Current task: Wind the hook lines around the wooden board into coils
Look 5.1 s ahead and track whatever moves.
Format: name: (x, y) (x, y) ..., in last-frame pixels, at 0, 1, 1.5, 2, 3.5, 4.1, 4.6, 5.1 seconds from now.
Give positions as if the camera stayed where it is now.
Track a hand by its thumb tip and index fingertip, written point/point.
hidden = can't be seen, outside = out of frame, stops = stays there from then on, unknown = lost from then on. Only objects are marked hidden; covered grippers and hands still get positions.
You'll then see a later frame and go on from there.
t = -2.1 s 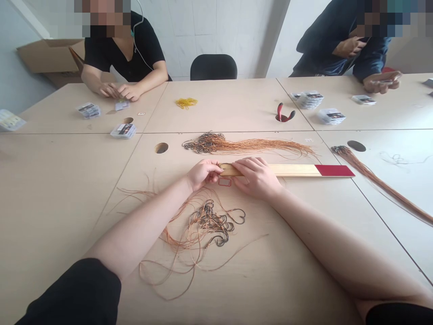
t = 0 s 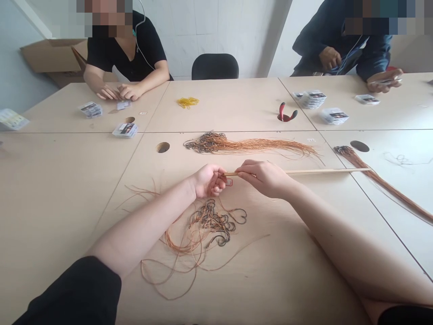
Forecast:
wooden board with red end: (295, 172) (287, 167) stops
left hand: (227, 174)/(228, 181) (226, 170)/(228, 168) (226, 169)/(227, 167) stops
right hand: (241, 173)/(237, 177) (238, 175)/(236, 163) (238, 174)/(232, 158) stops

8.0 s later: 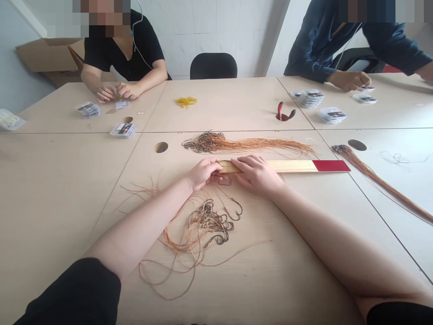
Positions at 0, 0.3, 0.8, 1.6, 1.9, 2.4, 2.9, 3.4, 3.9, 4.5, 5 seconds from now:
wooden board with red end: (285, 166) (286, 167) (290, 168) (290, 168) (290, 169) (295, 169) (292, 167) (292, 165) (286, 165) (284, 165) (290, 166)
left hand: (223, 169)/(222, 166) (226, 170)/(224, 168) (231, 174)/(231, 171) (230, 174)/(229, 172) (232, 175)/(229, 173) (229, 169)/(232, 166) (225, 166)/(231, 163) (227, 169)/(232, 165) (228, 174)/(227, 174) (222, 171)/(221, 171) (222, 171)/(222, 176)
right hand: (237, 174)/(231, 161) (237, 173)/(232, 162) (241, 166)/(238, 166) (242, 167)/(241, 170) (243, 168)/(242, 168) (245, 167)/(242, 172) (244, 169)/(243, 174) (245, 168)/(241, 171) (243, 168)/(235, 168) (240, 176)/(231, 165) (241, 172)/(232, 170)

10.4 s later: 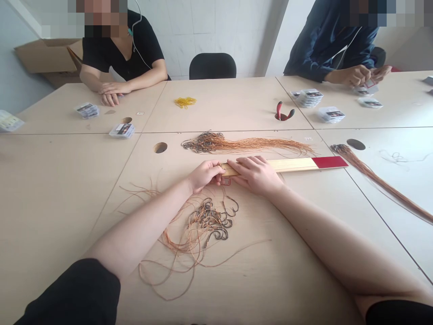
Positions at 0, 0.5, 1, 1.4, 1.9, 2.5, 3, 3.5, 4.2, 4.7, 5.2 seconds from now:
fishing hook with orange line: (224, 166) (223, 168) (228, 167) (242, 161) (224, 168) stops
right hand: (233, 177)/(229, 162) (234, 180)/(229, 164) (237, 179)/(231, 161) (250, 181)/(244, 154) (232, 179)/(228, 164) stops

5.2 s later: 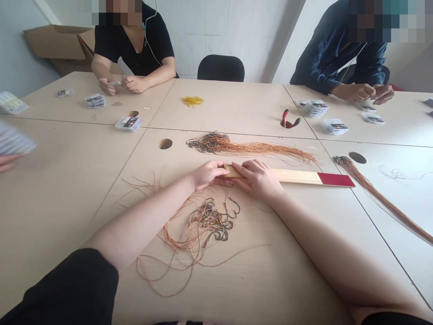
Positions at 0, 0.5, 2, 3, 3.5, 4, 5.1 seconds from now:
fishing hook with orange line: (227, 167) (225, 165) (227, 169) (230, 161) (230, 160) (224, 153) hidden
left hand: (232, 172)/(234, 170) (228, 169)/(227, 164) (224, 173)/(229, 170) (224, 173)/(231, 163) (224, 173)/(231, 163) (224, 167)/(225, 153) (212, 158)/(207, 145)
right hand: (235, 179)/(233, 165) (235, 179)/(231, 169) (234, 181)/(230, 178) (237, 177)/(231, 167) (238, 177)/(231, 167) (241, 174)/(235, 165) (265, 157)/(262, 154)

